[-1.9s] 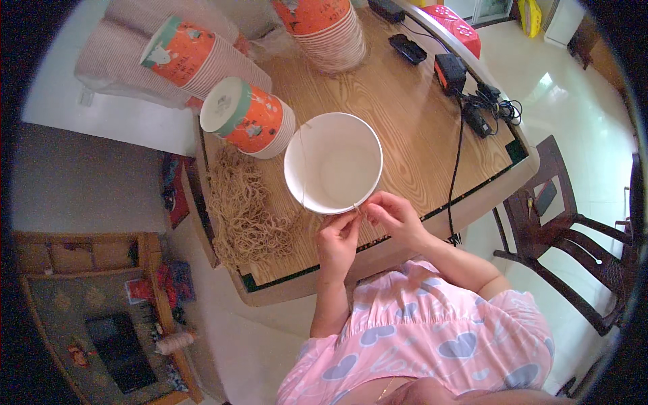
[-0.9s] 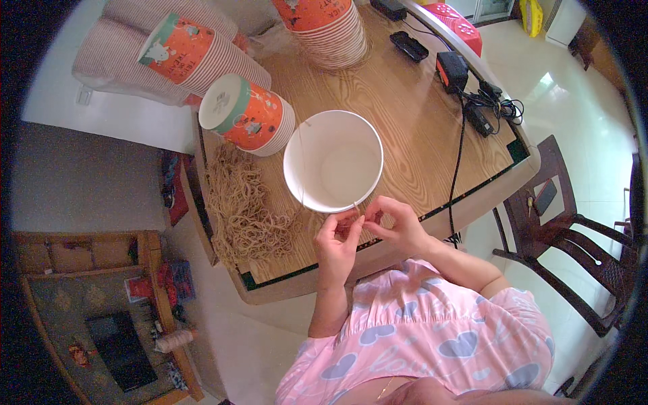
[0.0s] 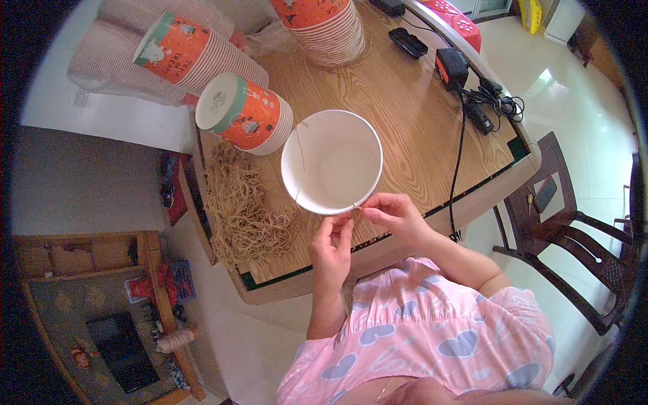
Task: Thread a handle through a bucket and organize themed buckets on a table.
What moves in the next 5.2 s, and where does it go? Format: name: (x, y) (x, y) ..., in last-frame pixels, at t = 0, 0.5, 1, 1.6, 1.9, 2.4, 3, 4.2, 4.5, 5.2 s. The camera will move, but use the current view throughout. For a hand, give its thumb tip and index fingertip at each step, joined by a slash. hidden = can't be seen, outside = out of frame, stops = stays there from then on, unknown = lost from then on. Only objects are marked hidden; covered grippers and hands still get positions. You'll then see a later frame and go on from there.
orange Halloween paper bucket: (332, 162) (338, 159) (338, 157) (338, 158) (337, 157) (336, 152) (337, 152) (336, 147) stops
piece of jute twine: (302, 172) (303, 173) (303, 175) (303, 174) (303, 173) (312, 172) (312, 172) (312, 163) stops
left hand: (349, 221)/(346, 212) (344, 214)/(344, 214) (352, 213)/(349, 208) (356, 220)/(354, 214) (359, 225)/(357, 220) (364, 222)/(361, 218) (363, 213)/(360, 209) (358, 199)/(356, 189) stops
right hand: (365, 212)/(359, 210) (366, 209)/(360, 207) (364, 211)/(359, 209) (364, 213)/(363, 204) (361, 211)/(366, 204) (372, 196)/(380, 189) (367, 203)/(367, 196) (369, 206)/(371, 203) stops

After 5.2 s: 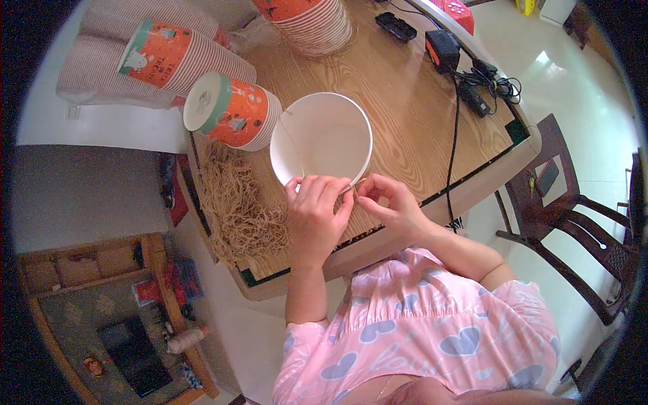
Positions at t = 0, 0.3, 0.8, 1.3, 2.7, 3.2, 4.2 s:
orange Halloween paper bucket: (321, 140) (320, 138) (343, 146) (354, 144) outside outside outside
piece of jute twine: (299, 157) (298, 156) (298, 165) (330, 115) hidden hidden hidden
left hand: (349, 192)/(345, 182) (348, 189)/(343, 181) (341, 197)/(335, 190) (303, 152)/(271, 130) (349, 167)/(342, 155) (355, 169)/(351, 161) (362, 168)/(357, 162)
right hand: (360, 201)/(363, 199) (366, 207)/(367, 208) (386, 182)/(369, 160) (352, 85)/(345, 88) outside outside outside

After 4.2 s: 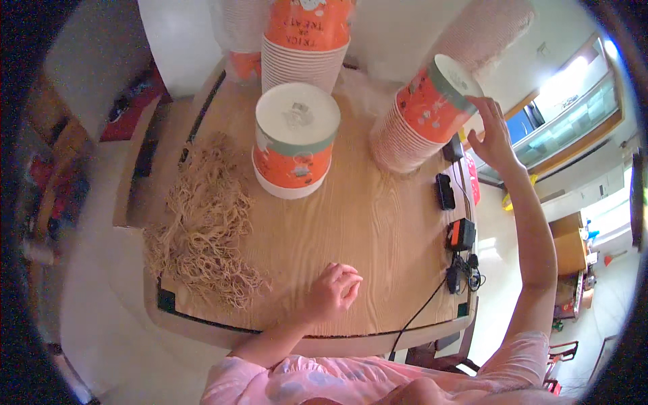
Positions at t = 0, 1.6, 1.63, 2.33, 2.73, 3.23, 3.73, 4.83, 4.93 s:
orange Halloween paper bucket: (295, 135) (307, 120) (307, 124) (350, 287) (337, 290) stops
left hand: (356, 285)/(358, 280) (251, 146)/(250, 141) (249, 144)/(248, 138) (294, 266)/(302, 260) (261, 292)/(260, 285) (250, 270)/(246, 267) (236, 234)/(232, 234) (266, 305)/(264, 300) (269, 309)/(269, 302)
right hand: (475, 129)/(469, 96) (342, 142)/(336, 143) (342, 138)/(335, 138) (388, 259)/(377, 250) (379, 286)/(378, 279) (368, 286)/(373, 278) stops

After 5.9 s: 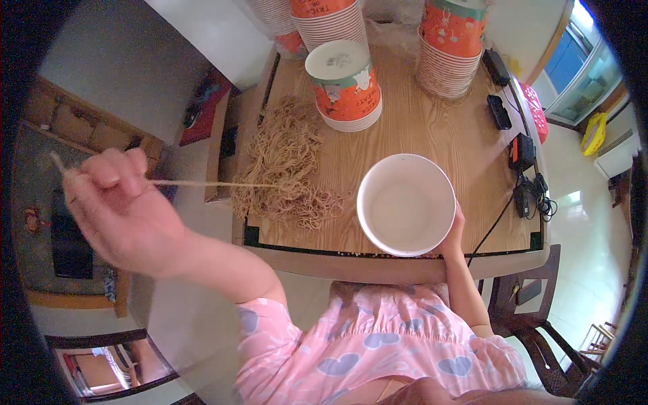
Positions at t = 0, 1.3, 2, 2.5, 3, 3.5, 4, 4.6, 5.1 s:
orange Halloween paper bucket: (406, 205) (409, 201) (409, 201) (389, 219) (373, 231) stops
piece of jute twine: (192, 183) (380, 238) (419, 220) (358, 190) (383, 201) (395, 199) (400, 201) (402, 200) (413, 196)
left hand: (74, 184)/(95, 184) (397, 229)/(398, 222) (415, 224)/(415, 217) (373, 184)/(372, 181) (397, 207)/(395, 204) (398, 203)/(396, 200) stops
right hand: (434, 208)/(437, 198) (426, 234)/(433, 229) (427, 224)/(429, 218) (428, 208)/(424, 187) (426, 214)/(426, 202) (411, 200)/(406, 195) (410, 201)/(403, 197) (409, 201)/(403, 198) (425, 191)/(422, 192)

